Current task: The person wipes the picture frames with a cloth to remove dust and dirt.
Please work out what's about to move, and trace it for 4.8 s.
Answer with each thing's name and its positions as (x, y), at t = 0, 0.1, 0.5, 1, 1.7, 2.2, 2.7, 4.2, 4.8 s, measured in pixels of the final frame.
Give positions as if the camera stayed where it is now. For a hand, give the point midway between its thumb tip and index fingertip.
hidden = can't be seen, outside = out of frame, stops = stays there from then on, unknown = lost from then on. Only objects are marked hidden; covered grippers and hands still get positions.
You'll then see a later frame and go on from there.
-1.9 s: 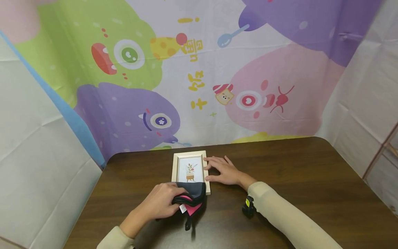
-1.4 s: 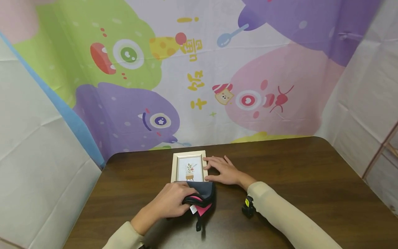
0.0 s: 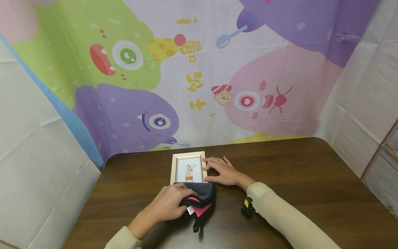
dark gray and pink cloth: (197, 196) (193, 196) (185, 197) (184, 198) (184, 205) (184, 206) (192, 205) (201, 203) (189, 204)
left hand: (191, 196) (189, 196) (178, 194) (176, 197) (179, 208) (179, 210) (188, 208) (195, 205) (182, 206)

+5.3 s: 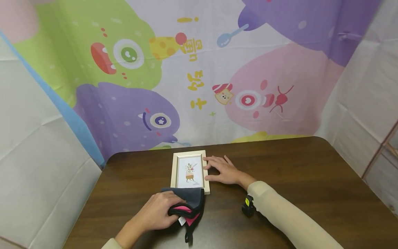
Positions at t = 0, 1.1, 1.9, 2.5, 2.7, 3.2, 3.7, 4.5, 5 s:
dark gray and pink cloth: (187, 203) (204, 201) (207, 201) (192, 202) (191, 202) (180, 198) (161, 180) (156, 164) (159, 172)
left hand: (181, 205) (200, 203) (201, 201) (185, 202) (185, 202) (172, 191) (155, 170) (150, 157) (154, 167)

